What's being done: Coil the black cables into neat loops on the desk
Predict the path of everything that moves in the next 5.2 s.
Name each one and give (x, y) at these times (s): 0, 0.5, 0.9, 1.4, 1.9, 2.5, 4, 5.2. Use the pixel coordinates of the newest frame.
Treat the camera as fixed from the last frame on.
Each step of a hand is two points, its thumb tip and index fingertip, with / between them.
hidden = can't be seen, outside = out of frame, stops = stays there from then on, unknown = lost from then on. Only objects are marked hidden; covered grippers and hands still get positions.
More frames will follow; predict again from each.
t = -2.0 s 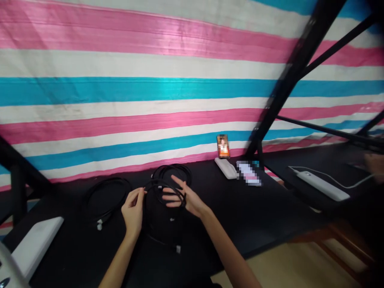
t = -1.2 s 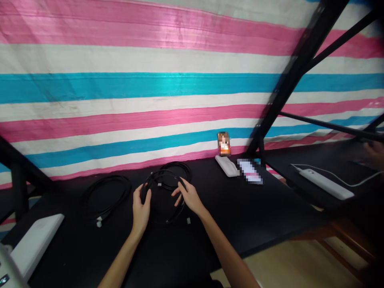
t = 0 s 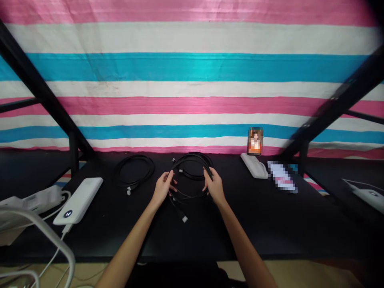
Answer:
black cable: (190, 179) (193, 177) (196, 170) (189, 174) (192, 185) (197, 178) (190, 185) (195, 166)
left hand: (174, 172)/(175, 175) (181, 181)/(178, 177) (182, 179)/(181, 176) (176, 174)/(178, 184) (180, 177)/(180, 184) (182, 177)/(181, 174) (177, 175)/(171, 169) (187, 169)/(179, 161)
right hand: (204, 170)/(203, 168) (210, 169)/(210, 162) (214, 167)/(213, 170) (203, 172)/(202, 166) (205, 171)/(203, 170) (217, 168)/(214, 168) (204, 171)/(201, 168) (208, 172)/(209, 169)

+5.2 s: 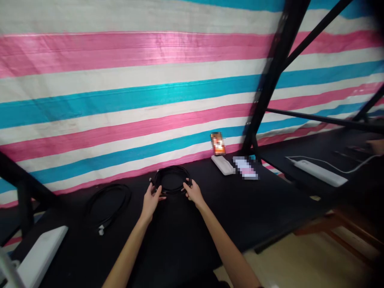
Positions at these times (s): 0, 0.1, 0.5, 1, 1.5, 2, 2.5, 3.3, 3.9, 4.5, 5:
black cable: (108, 206) (108, 206) (106, 207) (108, 209) (109, 207) (110, 204) (112, 203) (136, 222) (133, 221) (123, 217) (129, 210)
left hand: (161, 185)/(154, 180) (156, 188)/(152, 181) (133, 195)/(125, 190) (128, 202)/(127, 200) (130, 201)/(127, 201) (130, 199)/(128, 200) (127, 199)/(121, 197) (160, 218)/(160, 223) (152, 214)/(155, 216) (65, 241)/(80, 245) (24, 259)/(40, 261)
right hand: (183, 182)/(185, 179) (183, 182)/(185, 178) (179, 184)/(188, 173) (183, 183)/(185, 176) (183, 185)/(183, 178) (220, 169)/(234, 165) (181, 182)/(179, 181) (154, 206)/(152, 201) (155, 202)/(152, 203) (161, 196)/(155, 197) (203, 183)/(199, 182)

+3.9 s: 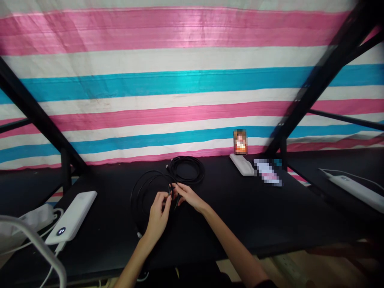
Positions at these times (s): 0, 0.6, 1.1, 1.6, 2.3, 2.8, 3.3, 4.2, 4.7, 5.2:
black cable: (154, 200) (146, 194) (152, 189) (163, 186) (175, 211) (179, 210) (192, 222) (187, 196) (181, 214) (186, 225)
left hand: (171, 197)/(173, 200) (104, 202)/(114, 208) (76, 209)/(85, 213) (63, 212)/(80, 217) (183, 226)/(192, 221) (170, 216)/(160, 195) (167, 200)/(173, 215) (180, 197)/(173, 192) (169, 199)/(168, 206) (184, 220)/(182, 223)
right hand: (174, 188)/(170, 188) (181, 183)/(174, 182) (226, 178)/(220, 177) unknown

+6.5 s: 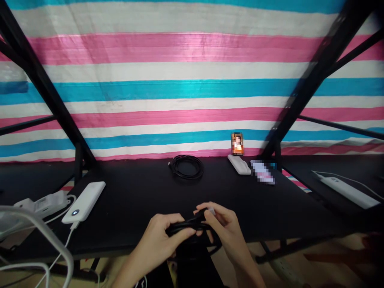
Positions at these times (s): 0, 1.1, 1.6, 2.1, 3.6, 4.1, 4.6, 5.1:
black cable: (192, 230) (183, 198) (187, 168) (186, 165) (187, 167) stops
left hand: (193, 228)/(194, 235) (161, 190)/(162, 210) (175, 163)/(176, 174) (181, 165)/(180, 176) (174, 166)/(174, 179) (177, 169)/(175, 182) (174, 171)/(173, 173) (178, 171)/(174, 169)
right hand: (202, 210)/(194, 209) (201, 195)/(207, 211) (193, 173)/(193, 180) (194, 165)/(194, 168) (202, 167)/(199, 166) (200, 169)/(198, 167) (200, 170)/(198, 167) (199, 170)/(204, 166)

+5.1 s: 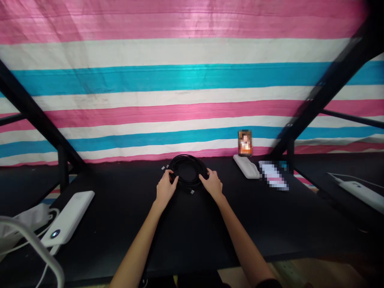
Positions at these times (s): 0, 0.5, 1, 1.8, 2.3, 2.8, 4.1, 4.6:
left hand: (177, 177)/(173, 174) (188, 182)/(187, 189) (178, 176)/(175, 188) (170, 186)/(181, 177) (175, 184)/(183, 180) stops

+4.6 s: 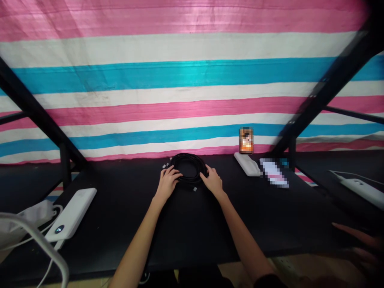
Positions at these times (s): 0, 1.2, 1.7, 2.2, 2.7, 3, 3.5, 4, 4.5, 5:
black cable: (188, 170) (187, 173) (186, 172) (186, 173) (183, 172) (179, 172) (168, 171) stops
left hand: (177, 179)/(183, 175) (192, 190)/(189, 187) (190, 193)/(187, 182) (188, 192)/(187, 180) (191, 191)/(185, 185) (188, 187)/(181, 187) (182, 182)/(174, 183) (182, 175)/(180, 174) stops
right hand: (202, 173)/(206, 165) (200, 170)/(203, 163) (203, 171)/(202, 167) (203, 172)/(202, 167) (202, 171)/(201, 167) (203, 171)/(202, 167) (201, 174)/(198, 171) (200, 177)/(196, 173) stops

